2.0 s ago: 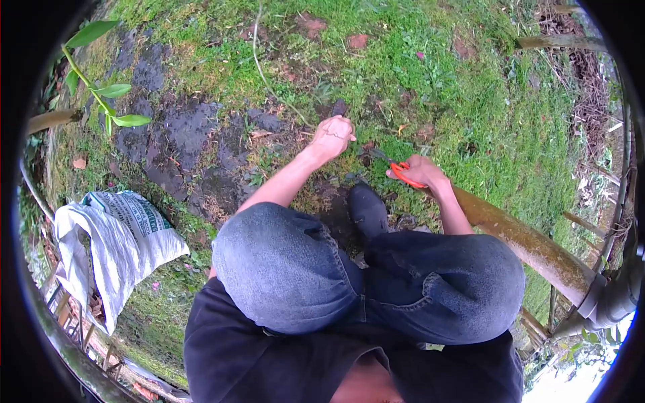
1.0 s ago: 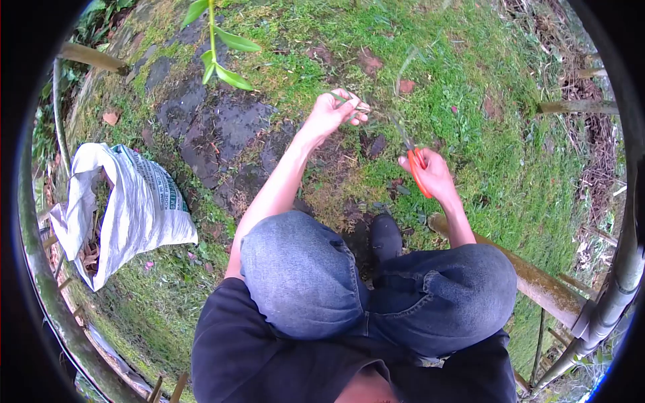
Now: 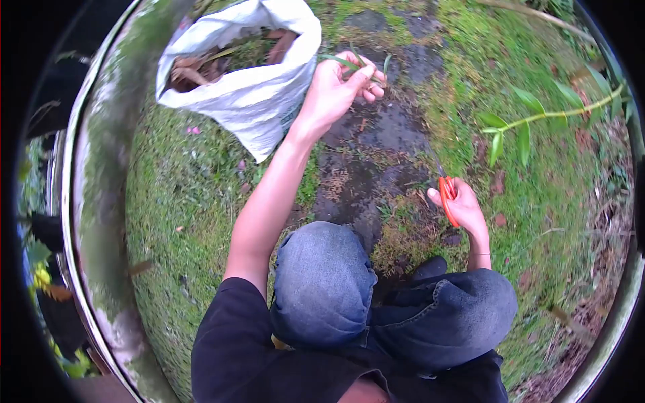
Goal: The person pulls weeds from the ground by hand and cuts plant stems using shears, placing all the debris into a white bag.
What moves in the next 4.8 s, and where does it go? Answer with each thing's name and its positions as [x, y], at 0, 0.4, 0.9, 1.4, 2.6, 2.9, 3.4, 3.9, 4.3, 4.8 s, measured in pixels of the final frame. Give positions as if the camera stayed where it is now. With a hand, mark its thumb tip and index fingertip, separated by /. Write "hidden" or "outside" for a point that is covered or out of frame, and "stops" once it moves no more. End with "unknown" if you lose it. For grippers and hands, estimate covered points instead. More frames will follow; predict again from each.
orange-handled shears: [444, 191] [438, 163] [443, 186] [425, 181] [349, 181] [339, 182] [365, 164] [380, 164] [371, 165] [374, 166]
handful of small weeds: hidden hidden hidden hidden hidden [275, 181] [298, 139] [302, 130] [305, 146] [309, 146]
left hand: [369, 64]/[371, 67] [240, 42]/[224, 35] [307, 154]/[288, 142] [310, 166]/[307, 162] [305, 184]/[301, 184] [275, 177]/[276, 177] [303, 142]/[301, 135] [310, 127]/[306, 130] [307, 148]/[305, 142] [314, 147]/[312, 144]
right hand: [427, 192]/[447, 195] [421, 166]/[437, 168] [428, 189]/[442, 191] [407, 184]/[423, 185] [341, 185]/[359, 180] [333, 186]/[350, 181] [355, 167]/[374, 166] [370, 166]/[390, 167] [362, 167]/[381, 167] [366, 169]/[386, 169]

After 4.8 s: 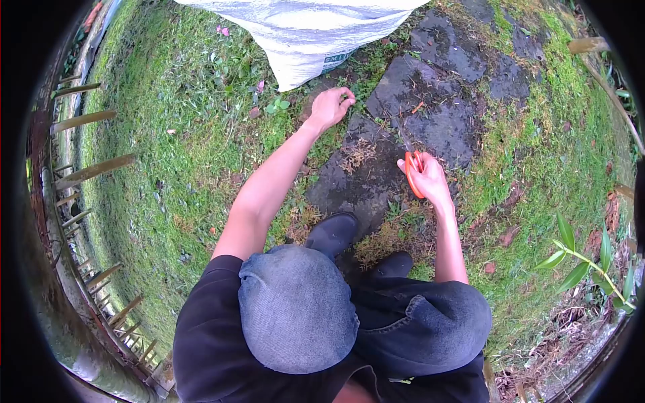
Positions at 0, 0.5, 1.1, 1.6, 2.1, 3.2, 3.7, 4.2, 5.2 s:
orange-handled shears: [410, 163] [409, 163] [411, 163] [411, 164] [415, 167] [413, 165] [426, 167] [440, 169] [390, 169]
handful of small weeds: [346, 99] [351, 94] [342, 86] [330, 95] [349, 95] [326, 89] hidden hidden hidden
left hand: [351, 103]/[351, 98] [358, 98]/[355, 92] [353, 85]/[348, 85] [333, 97]/[338, 91] [356, 100]/[352, 97] [334, 87]/[331, 88] unknown

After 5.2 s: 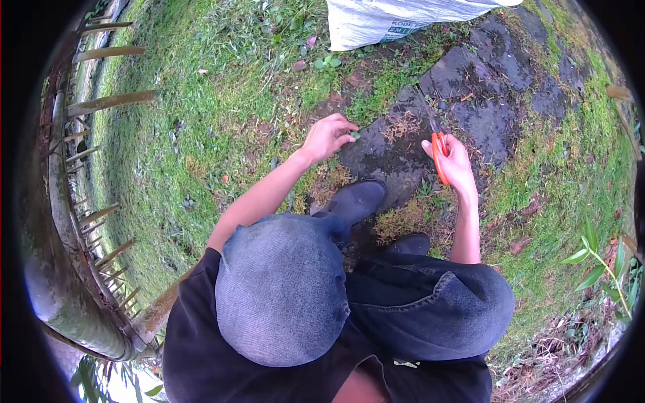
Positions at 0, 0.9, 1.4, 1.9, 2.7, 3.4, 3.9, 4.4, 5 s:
orange-handled shears: [436, 144] [434, 144] [410, 145] [398, 152] [380, 159] [370, 157] [354, 154] [355, 151] [369, 133]
bunch of green weed sprigs: [355, 134] hidden hidden hidden [334, 148] [328, 136] [328, 148] [327, 146] [317, 128]
left hand: [353, 142]/[356, 129] [313, 112]/[318, 99] [332, 155]/[326, 150] [329, 154]/[328, 151] [333, 154]/[327, 146] [325, 140]/[320, 141] [326, 151]/[321, 147] [327, 153]/[322, 149] [317, 138]/[316, 141]
right hand: [423, 142]/[441, 154] [418, 144]/[437, 154] [399, 146]/[419, 152] [387, 152]/[410, 155] [380, 163]/[394, 160] [378, 157]/[385, 149] [363, 149]/[362, 140] [360, 136]/[357, 132] [368, 142]/[382, 121]

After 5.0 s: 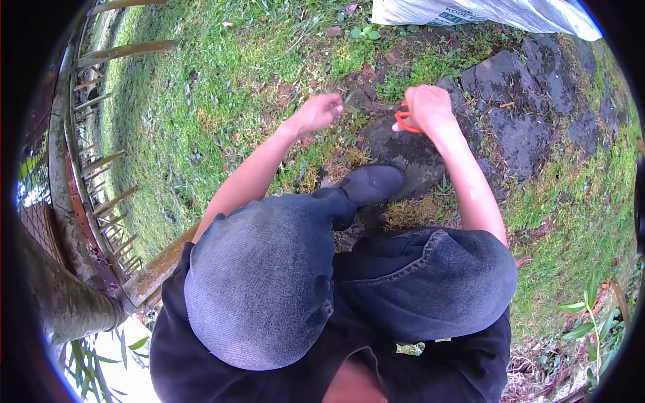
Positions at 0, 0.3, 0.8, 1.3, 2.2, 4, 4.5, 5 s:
orange-handled shears: [400, 118] [420, 136] [403, 137] [382, 141] [405, 111] [447, 151] [447, 155] [447, 159]
bunch of green weed sprigs: [344, 101] [357, 129] [357, 123] [356, 119] [361, 94] [400, 18] hidden hidden
left hand: [342, 112]/[341, 113] [358, 136]/[349, 127] [355, 127]/[353, 123] [356, 124]/[352, 120] [361, 95]/[354, 96] [400, 40]/[385, 42] unknown
right hand: [397, 127]/[416, 108] [409, 147]/[436, 134] [398, 150]/[417, 133] [392, 131]/[391, 130] [381, 125]/[378, 120] [433, 154]/[456, 157] unknown

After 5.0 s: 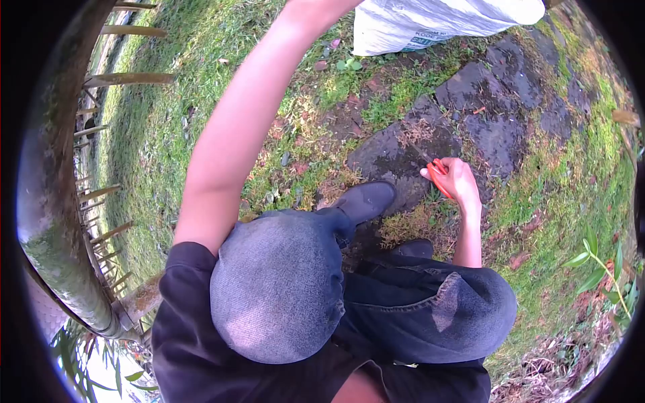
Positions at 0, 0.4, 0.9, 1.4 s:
orange-handled shears: [431, 165] [431, 168] [442, 177] [438, 170]

